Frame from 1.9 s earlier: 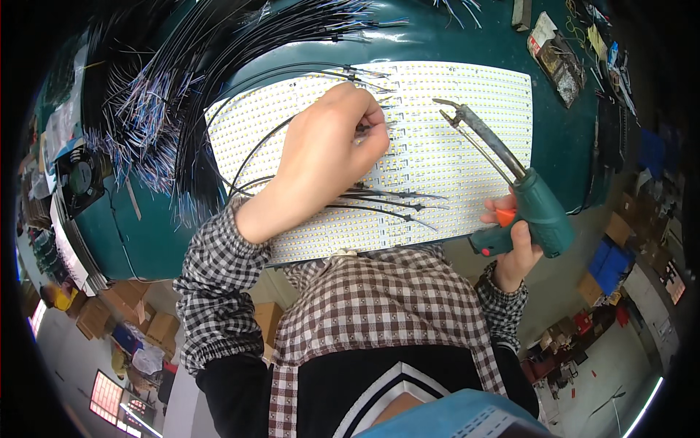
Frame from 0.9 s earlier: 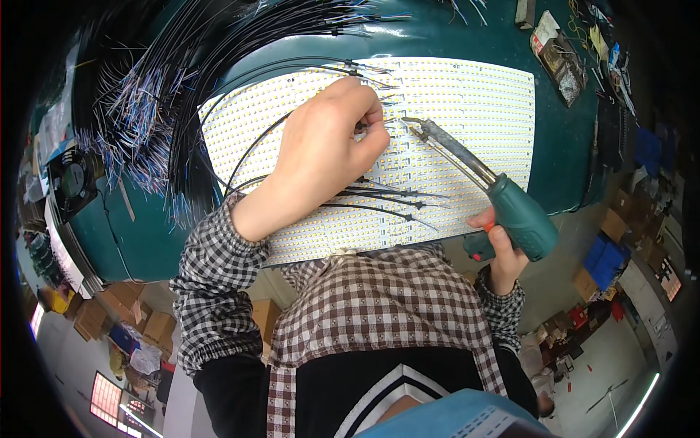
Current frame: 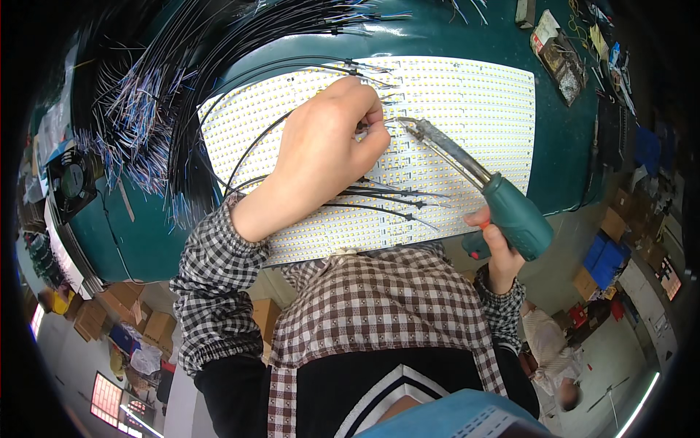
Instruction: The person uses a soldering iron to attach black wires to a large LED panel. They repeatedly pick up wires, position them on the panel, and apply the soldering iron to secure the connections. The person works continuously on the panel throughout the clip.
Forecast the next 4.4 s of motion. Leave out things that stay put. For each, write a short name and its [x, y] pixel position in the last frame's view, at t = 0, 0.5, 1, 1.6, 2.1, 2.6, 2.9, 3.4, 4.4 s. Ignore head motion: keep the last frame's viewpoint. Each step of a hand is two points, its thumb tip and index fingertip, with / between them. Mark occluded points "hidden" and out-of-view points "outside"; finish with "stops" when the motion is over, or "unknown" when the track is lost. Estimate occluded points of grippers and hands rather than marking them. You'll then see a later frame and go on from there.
green soldering gun: [501, 195] [516, 195] [517, 195] [502, 198] [497, 197] [505, 197] [516, 199] [535, 191] [525, 195]
black wire lead: [264, 176] [247, 186] [261, 181] [266, 178] [266, 178] [266, 178] [254, 196] stops
black wire lead: hidden hidden hidden hidden hidden hidden hidden [252, 197] [258, 163]
left hand: [376, 125]/[369, 122] [374, 130]/[368, 127] [378, 124]/[371, 120] [377, 125]/[371, 122] [377, 125]/[371, 121] [375, 125]/[369, 122] [373, 146]/[371, 137] [363, 181]/[362, 172] [359, 137]/[356, 132]
right hand: [483, 226]/[484, 206] [500, 225]/[500, 191] [504, 225]/[503, 189] [487, 229]/[484, 207] [476, 227]/[479, 212] [491, 229]/[486, 203] [505, 229]/[500, 198] [524, 218]/[519, 182] [510, 225]/[513, 189]

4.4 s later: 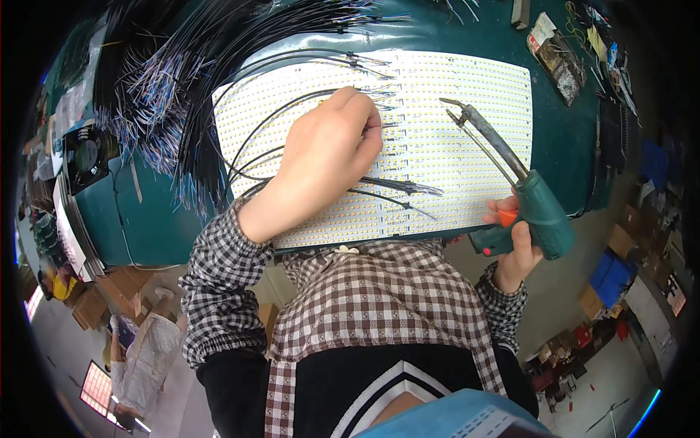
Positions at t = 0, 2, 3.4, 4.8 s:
green soldering gun: [533, 194] [501, 203] [508, 204] [501, 203]
right hand: [517, 223]/[520, 189] [485, 234]/[483, 216] [495, 234]/[493, 207] [482, 233]/[483, 218]

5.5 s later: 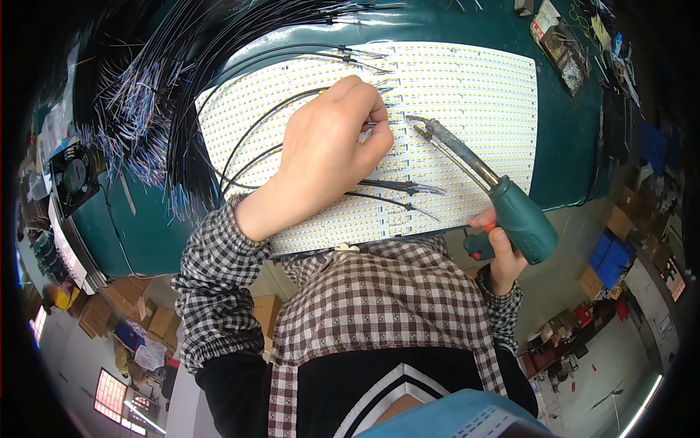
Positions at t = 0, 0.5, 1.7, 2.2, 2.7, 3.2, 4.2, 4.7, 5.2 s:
green soldering gun: [507, 197] [537, 191] [530, 198] [508, 208] [499, 207] [496, 207] [507, 207] [501, 205] [498, 204]
black wire lead: [273, 148] [283, 131] stops
black wire lead: hidden [286, 176] [271, 155] [275, 153] stops
left hand: [379, 125]/[373, 119] [389, 181]/[393, 170] [373, 133]/[367, 126] [376, 135]/[371, 130] [377, 137]/[372, 131] unknown
right hand: [493, 230]/[490, 203] [527, 218]/[523, 183] [516, 228]/[516, 192] [488, 240]/[489, 214] [477, 238]/[480, 217] [475, 237]/[477, 220] [492, 237]/[490, 206] [482, 234]/[483, 216] [478, 234]/[481, 218]

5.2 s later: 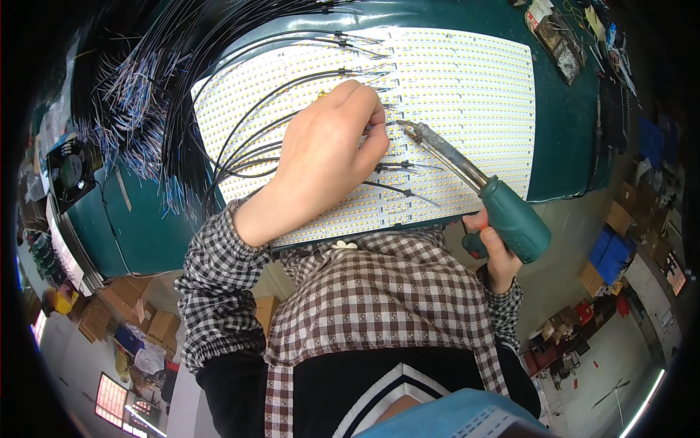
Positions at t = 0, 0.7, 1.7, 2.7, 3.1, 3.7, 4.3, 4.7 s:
green soldering gun: [498, 197] [518, 199] [527, 199] [523, 199] [513, 206] [493, 210] [488, 210] [497, 209]
left hand: [376, 128]/[371, 124] [390, 154]/[388, 143] [370, 153]/[376, 146] [370, 141]/[368, 136] stops
right hand: [478, 228]/[480, 212] [503, 230]/[499, 202] [513, 228]/[513, 193] [508, 229]/[510, 191] [496, 237]/[498, 204] [472, 242]/[474, 221] [465, 240]/[469, 223] [480, 240]/[480, 212]

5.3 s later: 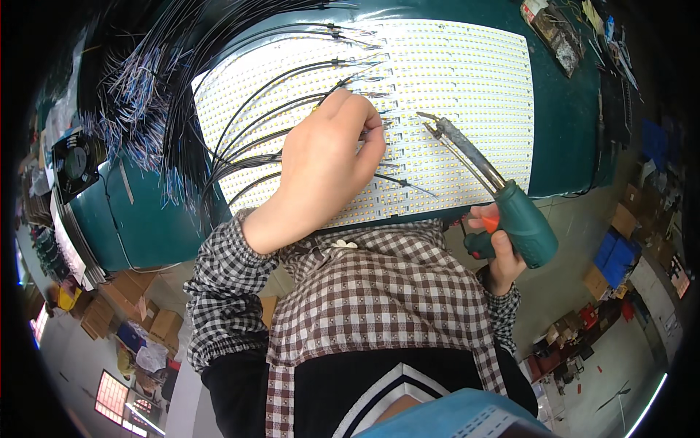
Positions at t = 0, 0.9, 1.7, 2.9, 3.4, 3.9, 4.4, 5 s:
green soldering gun: [512, 203] [503, 204] [497, 202] [532, 169] [544, 142] [544, 169] [538, 196] [534, 200]
black wire lead: [272, 157] [273, 156] [274, 155] hidden hidden hidden [285, 138] [285, 138]
left hand: [373, 133]/[370, 126] [374, 135]/[371, 132] [375, 133]/[368, 132] [384, 126]/[380, 113] [381, 162]/[373, 150] [380, 154]/[374, 150] [359, 159]/[359, 152] [374, 148]/[371, 142]
right hand: [494, 234]/[497, 198] [485, 237]/[485, 209] [478, 236]/[479, 215] [516, 188]/[506, 173] [538, 180]/[517, 177] [537, 192]/[525, 173] [532, 224]/[523, 188] [526, 230]/[519, 190]

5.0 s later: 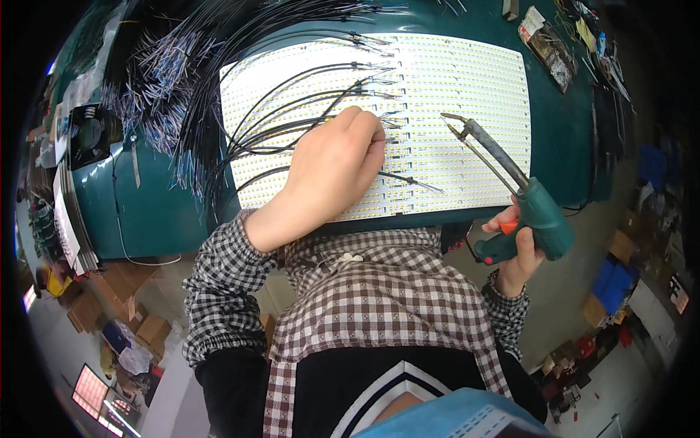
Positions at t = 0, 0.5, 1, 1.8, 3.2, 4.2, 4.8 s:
green soldering gun: [534, 200] [525, 215] [503, 222] [496, 222] [501, 224] [502, 225] [523, 224]
black wire lead: [287, 149] [291, 152] [293, 151] [293, 151] [294, 147] hidden [307, 145]
right hand: [527, 230]/[519, 192] [513, 244]/[509, 209] [485, 255]/[484, 229] [477, 255]/[479, 232] [481, 254]/[483, 231] [481, 255]/[483, 230] [507, 252]/[508, 219]

